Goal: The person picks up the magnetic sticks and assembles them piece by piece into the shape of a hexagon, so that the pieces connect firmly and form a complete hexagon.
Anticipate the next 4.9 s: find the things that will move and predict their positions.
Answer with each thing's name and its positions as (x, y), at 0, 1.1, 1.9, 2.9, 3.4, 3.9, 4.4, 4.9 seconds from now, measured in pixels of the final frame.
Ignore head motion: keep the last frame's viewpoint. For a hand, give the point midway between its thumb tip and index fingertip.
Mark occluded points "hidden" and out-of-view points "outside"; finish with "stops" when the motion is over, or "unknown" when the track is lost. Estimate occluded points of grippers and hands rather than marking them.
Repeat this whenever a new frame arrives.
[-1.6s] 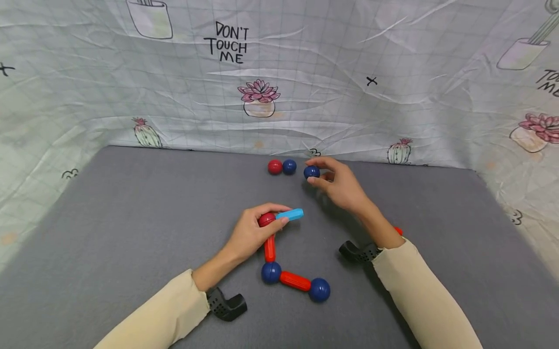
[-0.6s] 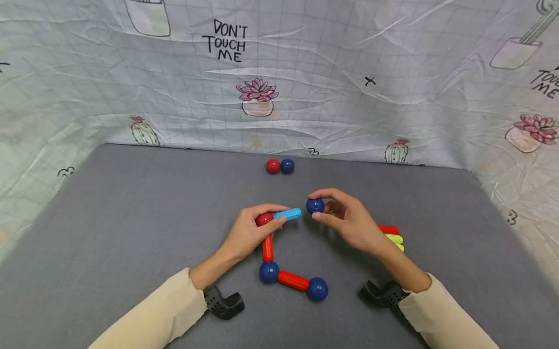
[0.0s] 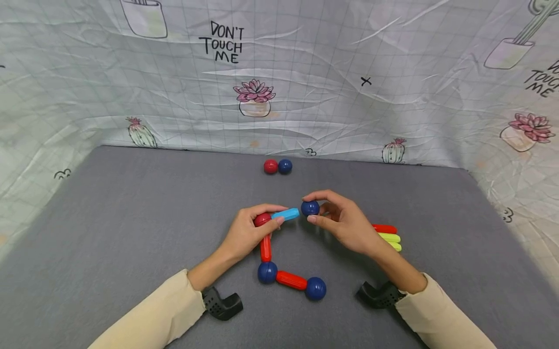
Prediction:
magnetic stick-and-ball chain: (266, 249) (266, 253) (263, 255) (265, 260) (265, 264) (265, 268) stops
blue magnetic ball: (310, 208) (306, 211) (296, 206) (287, 203) (286, 207) (285, 210) stops
red magnetic stick: (384, 229) (384, 229) (384, 229) (381, 227) (376, 218) (351, 219) (328, 217) (314, 215)
right hand: (306, 210) (331, 209) (389, 215) (385, 224) (380, 217) (354, 217) (330, 216) (316, 214)

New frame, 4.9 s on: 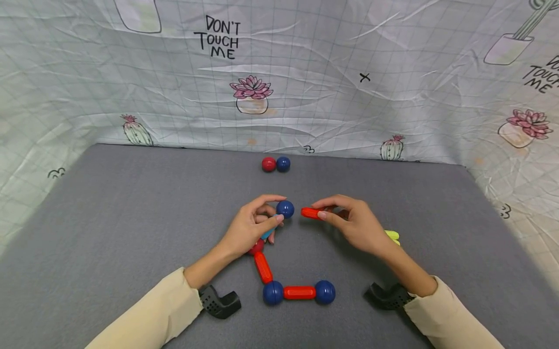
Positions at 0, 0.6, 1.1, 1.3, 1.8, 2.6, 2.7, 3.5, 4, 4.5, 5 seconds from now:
magnetic stick-and-ball chain: (263, 268) (263, 268) (263, 269) (262, 269) (265, 273) (264, 277) stops
blue magnetic ball: (285, 209) (284, 210) (278, 206) (276, 205) (267, 207) (260, 210) stops
red magnetic stick: (313, 213) (305, 212) (298, 208) (296, 206) (288, 204) (282, 204) stops
blue magnetic ball: (283, 164) (283, 164) (283, 164) (283, 164) (283, 164) (283, 164) (283, 164) (282, 165) (289, 176) (298, 179) (305, 193)
right hand: (315, 212) (307, 212) (300, 205) (297, 203) (289, 198) (287, 183) (289, 173) (278, 165) (281, 177) (291, 181) (299, 197)

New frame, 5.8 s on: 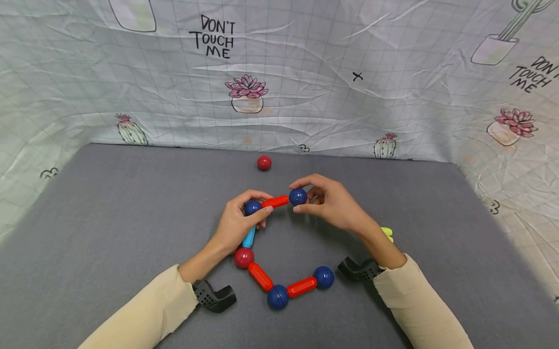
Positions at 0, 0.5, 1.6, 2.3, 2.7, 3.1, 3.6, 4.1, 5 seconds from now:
magnetic stick-and-ball chain: (260, 277) (262, 280) (268, 290) stops
blue magnetic ball: (252, 208) (253, 211) (251, 218) stops
yellow magnetic stick: (387, 232) (387, 232) (387, 232) (387, 232) (387, 232) (378, 229) (377, 224) (359, 212) (323, 206)
right hand: (292, 200) (291, 201) (303, 202) (365, 214) (380, 223) (382, 225) (379, 222) (363, 210) (327, 203)

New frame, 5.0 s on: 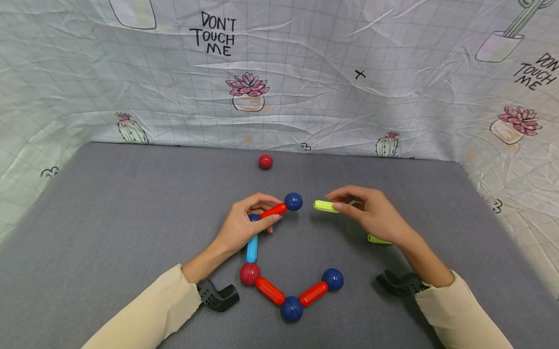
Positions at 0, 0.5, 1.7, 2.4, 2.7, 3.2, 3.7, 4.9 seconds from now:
magnetic stick-and-ball chain: (271, 291) (271, 291) (271, 296) (273, 308) stops
blue magnetic ball: (254, 219) (254, 219) (249, 229) (235, 246) (232, 250) stops
red magnetic stick: (273, 210) (273, 210) (268, 216) (251, 229) (247, 232) stops
blue magnetic ball: (293, 202) (293, 201) (286, 204) (268, 208) (264, 210) stops
yellow magnetic stick: (327, 207) (319, 206) (308, 205) (289, 206) (285, 206) stops
red magnetic ball: (266, 162) (266, 162) (266, 162) (266, 162) (266, 162) (266, 162) (266, 162) (281, 176)
left hand: (278, 212) (278, 212) (273, 202) (273, 209) stops
right hand: (329, 203) (322, 203) (309, 204) (290, 203) (285, 203) (286, 180) (266, 164) (275, 178)

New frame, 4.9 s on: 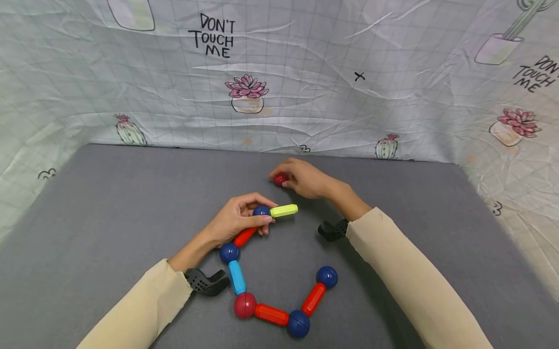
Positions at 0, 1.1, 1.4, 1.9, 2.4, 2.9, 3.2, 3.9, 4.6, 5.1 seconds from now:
red magnetic ball: (280, 178) (314, 205) (314, 205) (310, 207) (307, 210) (305, 213) (305, 216) (307, 220) stops
yellow magnetic stick: (384, 244) (384, 244) (384, 244) (384, 244) (384, 244) (384, 244) (384, 244) (384, 244) (395, 245) (389, 243)
right hand: (274, 180) (310, 207) (311, 207) (306, 207) (304, 208) (302, 213) (303, 215) (372, 229) (381, 242) (376, 241)

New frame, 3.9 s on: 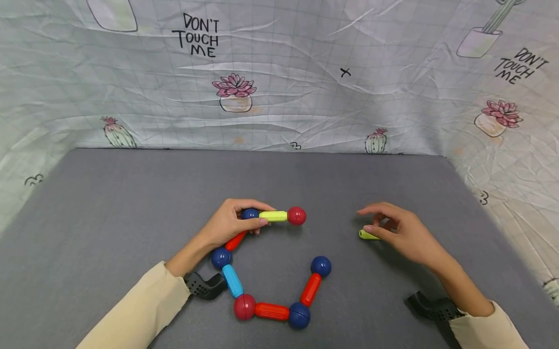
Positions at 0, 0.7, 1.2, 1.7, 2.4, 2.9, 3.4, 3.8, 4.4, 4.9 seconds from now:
magnetic stick-and-ball chain: (272, 311) (273, 312) (273, 311) (272, 311) (273, 311) (273, 311) (273, 311) (273, 311) (280, 303) (293, 278)
blue magnetic ball: (221, 258) (221, 259) (221, 259) (220, 259) (220, 259) (221, 259) (220, 259) (221, 259) (227, 254) (240, 241)
red magnetic stick: (236, 240) (236, 241) (236, 241) (235, 241) (235, 241) (235, 241) (234, 241) (235, 242) (241, 235) (253, 215)
blue magnetic ball: (251, 214) (251, 215) (251, 215) (250, 215) (250, 216) (250, 215) (250, 215) (251, 215) (255, 213) (262, 199)
yellow magnetic stick: (273, 216) (274, 218) (274, 218) (273, 218) (274, 218) (273, 218) (273, 219) (273, 219) (278, 216) (283, 200)
red magnetic ball: (297, 216) (297, 219) (296, 219) (297, 219) (297, 219) (295, 219) (296, 221) (296, 222) (300, 219) (303, 201)
yellow magnetic stick: (369, 235) (373, 234) (366, 233) (342, 234) (319, 233) (311, 235) (309, 239) (309, 240) (311, 236) (316, 216)
left hand: (268, 218) (269, 219) (268, 219) (268, 219) (268, 219) (268, 219) (268, 220) (268, 220) (269, 216) (261, 204)
right hand: (362, 223) (371, 236) (366, 235) (340, 236) (317, 236) (309, 237) (308, 234) (307, 234) (310, 230) (316, 211)

